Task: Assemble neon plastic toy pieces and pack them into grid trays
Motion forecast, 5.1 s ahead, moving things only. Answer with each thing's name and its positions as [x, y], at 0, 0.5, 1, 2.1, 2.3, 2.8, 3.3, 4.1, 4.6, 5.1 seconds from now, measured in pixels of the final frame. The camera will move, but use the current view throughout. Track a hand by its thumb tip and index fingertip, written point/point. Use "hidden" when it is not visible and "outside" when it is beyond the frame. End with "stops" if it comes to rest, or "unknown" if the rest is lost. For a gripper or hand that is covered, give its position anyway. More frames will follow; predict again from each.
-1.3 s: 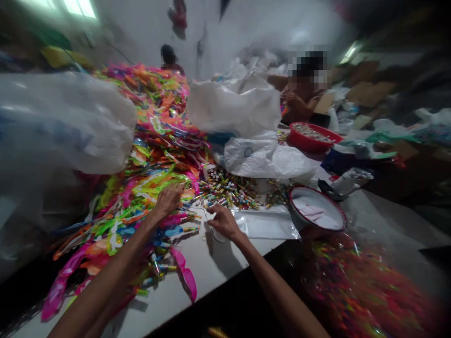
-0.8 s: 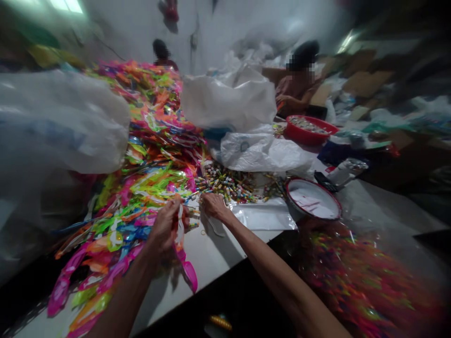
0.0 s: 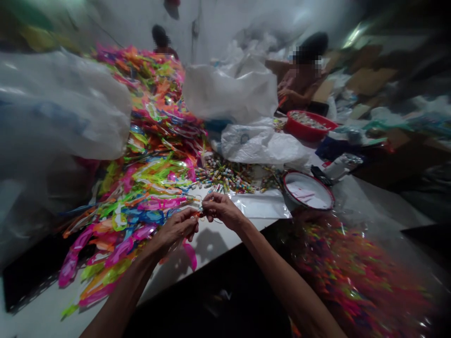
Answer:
white, orange and blue balloon bunch: [194, 219] [195, 224] [185, 223] [188, 190] [190, 213] [183, 226] [184, 233] [178, 215] hidden hidden
handful of foil whistle tubes: [205, 207] [204, 212] [196, 215] [203, 185] [199, 200] [192, 218] [191, 226] [195, 213] hidden hidden
left hand: [202, 219]/[201, 220] [202, 223]/[201, 226] [194, 220]/[189, 230] [194, 186]/[193, 188] [197, 211]/[197, 216] [195, 225]/[192, 227] [195, 234]/[189, 240] [180, 213]/[173, 218] [178, 192]/[180, 190] [155, 168]/[148, 166]
right hand: [205, 203]/[206, 203] [204, 207]/[207, 208] [196, 213]/[197, 216] [206, 185]/[205, 189] [201, 199]/[200, 203] [193, 216]/[193, 218] [194, 226]/[191, 224] [202, 214]/[198, 206] [211, 186]/[207, 184] [208, 184]/[205, 182]

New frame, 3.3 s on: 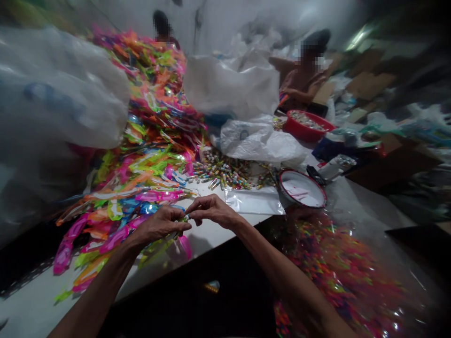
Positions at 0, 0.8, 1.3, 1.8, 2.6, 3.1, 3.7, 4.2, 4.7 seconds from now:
white, orange and blue balloon bunch: [180, 223] [175, 206] hidden hidden hidden hidden hidden hidden hidden
orange and white balloon bunch: hidden hidden hidden [143, 159] [170, 236] [176, 239] [175, 246] [173, 249] [171, 247]
handful of foil whistle tubes: [187, 217] [191, 205] hidden hidden hidden hidden hidden hidden hidden
handful of foil whistle tubes: hidden hidden hidden [204, 175] [187, 208] [188, 212] [188, 222] [184, 226] [185, 222]
left hand: [191, 225]/[185, 231] [176, 205]/[169, 210] [175, 185]/[177, 183] [153, 157]/[145, 155] [184, 212]/[185, 219] [189, 217]/[190, 226] [190, 227]/[192, 238] [187, 230]/[190, 239] [184, 230]/[186, 240]
right hand: [190, 217]/[187, 215] [198, 206]/[194, 199] [208, 180]/[204, 179] [205, 178]/[203, 176] [189, 206]/[187, 208] [191, 216]/[189, 216] [191, 222]/[188, 223] [188, 224]/[185, 226] [187, 221]/[184, 223]

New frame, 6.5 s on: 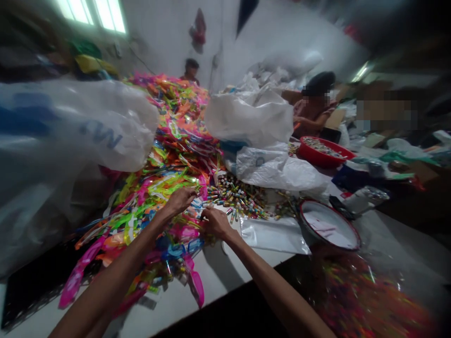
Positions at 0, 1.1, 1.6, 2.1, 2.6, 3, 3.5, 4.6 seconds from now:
blue and orange balloon bunch: hidden [208, 223] [207, 252] [211, 252] [209, 246] [184, 218] hidden hidden
handful of foil whistle tubes: hidden [228, 211] [225, 228] [227, 231] [224, 236] hidden hidden hidden
left hand: [194, 197]/[195, 201] [219, 223]/[218, 222] [225, 239]/[223, 240] [225, 236]/[222, 249] [224, 240]/[218, 254] [196, 214]/[184, 217] [185, 190]/[184, 190] [205, 244]/[203, 248]
right hand: [203, 225]/[201, 220] [229, 211]/[228, 205] [229, 221]/[227, 213] [229, 229]/[229, 221] [225, 236]/[227, 229] [219, 222]/[218, 213] [223, 200]/[218, 198] [210, 231]/[206, 236]

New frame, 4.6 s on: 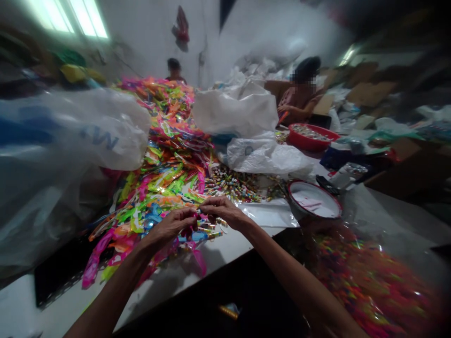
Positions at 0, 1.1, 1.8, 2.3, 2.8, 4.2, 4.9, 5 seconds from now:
pink balloon: [189, 227] [182, 242] hidden hidden hidden hidden hidden hidden
pink and green balloon bunch: hidden hidden [198, 201] [205, 227] [205, 230] [203, 232] hidden hidden
handful of foil whistle tubes: hidden [219, 191] [220, 195] [220, 209] [220, 215] [216, 219] hidden hidden
left hand: [200, 219]/[199, 224] [199, 195]/[203, 195] [209, 200]/[202, 200] [218, 220]/[212, 227] [216, 223]/[210, 230] [216, 223]/[207, 232] [203, 200]/[207, 200] [207, 199]/[211, 199]
right hand: [203, 208]/[201, 214] [221, 193]/[217, 193] [219, 191]/[220, 190] [220, 205]/[220, 201] [221, 210]/[221, 207] [218, 219]/[219, 217] [228, 198]/[225, 195] [227, 199]/[223, 197]

